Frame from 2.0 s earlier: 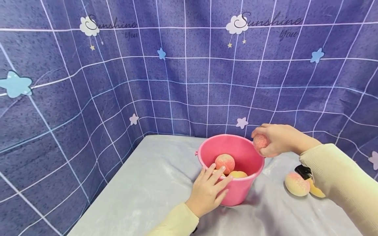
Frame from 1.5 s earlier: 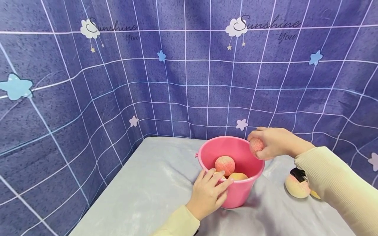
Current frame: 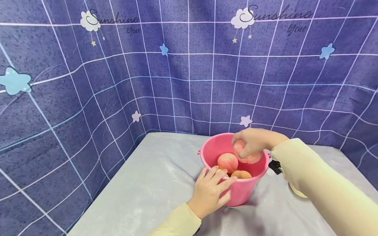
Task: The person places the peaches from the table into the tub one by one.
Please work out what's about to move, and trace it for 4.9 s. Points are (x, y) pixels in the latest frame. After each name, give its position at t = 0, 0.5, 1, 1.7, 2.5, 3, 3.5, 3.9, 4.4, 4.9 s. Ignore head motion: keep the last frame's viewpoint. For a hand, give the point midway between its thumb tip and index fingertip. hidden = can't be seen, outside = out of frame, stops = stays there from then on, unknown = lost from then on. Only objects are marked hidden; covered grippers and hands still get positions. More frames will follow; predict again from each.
pink speckled peach: (246, 151) (241, 152) (239, 151) (238, 152) (235, 156) (233, 175) stops
right hand: (233, 151) (228, 153) (226, 153) (225, 153) (222, 155) (225, 155) (233, 156) (247, 155) (262, 158) (280, 163)

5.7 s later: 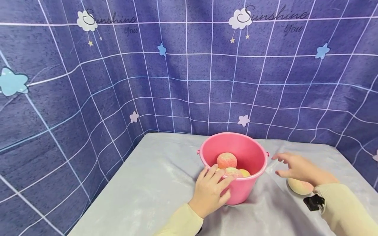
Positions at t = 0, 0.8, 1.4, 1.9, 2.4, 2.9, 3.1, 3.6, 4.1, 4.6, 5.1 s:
pale cream peach with pink blush: (300, 184) (300, 184) (300, 184) (300, 182) (300, 182) (301, 182) (300, 182) (301, 183) (302, 181) (303, 178) (301, 169)
right hand: (270, 166) (269, 178) (285, 179) (285, 179) (287, 184) (288, 185) (288, 185) (288, 185) (289, 183) (290, 179) (288, 170)

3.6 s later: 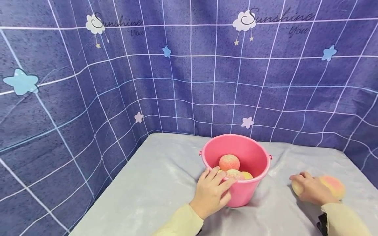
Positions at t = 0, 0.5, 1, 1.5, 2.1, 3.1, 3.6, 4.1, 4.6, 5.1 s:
pale cream peach with pink blush: (304, 186) (305, 185) (306, 181) (303, 172) (303, 166) (302, 153) (299, 157) (302, 164) (301, 160) (291, 156)
right hand: (292, 188) (293, 187) (294, 183) (292, 173) (294, 167) (292, 155) (286, 158) (290, 164) (289, 160) (278, 156)

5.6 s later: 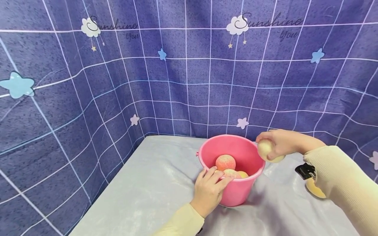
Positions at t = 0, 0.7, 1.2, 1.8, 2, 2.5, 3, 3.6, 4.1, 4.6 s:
pale cream peach with pink blush: (270, 150) (254, 149) (246, 149) (239, 150) (236, 150) (237, 153) (234, 148) (232, 145) stops
right hand: (259, 151) (244, 150) (236, 151) (229, 152) (227, 154) (226, 157) (223, 152) (221, 148) (220, 147) (219, 145)

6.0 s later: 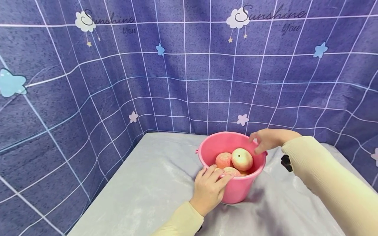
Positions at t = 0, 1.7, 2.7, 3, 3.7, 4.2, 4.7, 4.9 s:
yellow peach with pink blush: hidden (320, 183) (317, 183) (316, 182) (315, 181) (315, 181) (313, 180) (310, 174)
right hand: (248, 149) (308, 178) (308, 182) (307, 182) (307, 182) (307, 182) (304, 180) (300, 177)

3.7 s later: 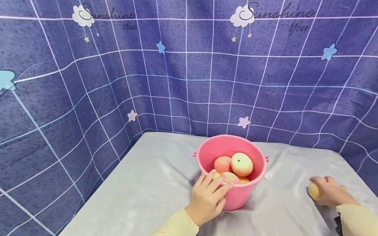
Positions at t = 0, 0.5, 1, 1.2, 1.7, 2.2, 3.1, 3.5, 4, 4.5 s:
yellow peach with pink blush: (320, 191) (319, 191) (317, 189) (314, 183) (305, 180) (304, 182) (306, 187) (302, 185) (298, 179) (287, 174)
right hand: (310, 191) (310, 191) (307, 188) (303, 185) (297, 182) (295, 184) (298, 190) (294, 188) (291, 182) (281, 176)

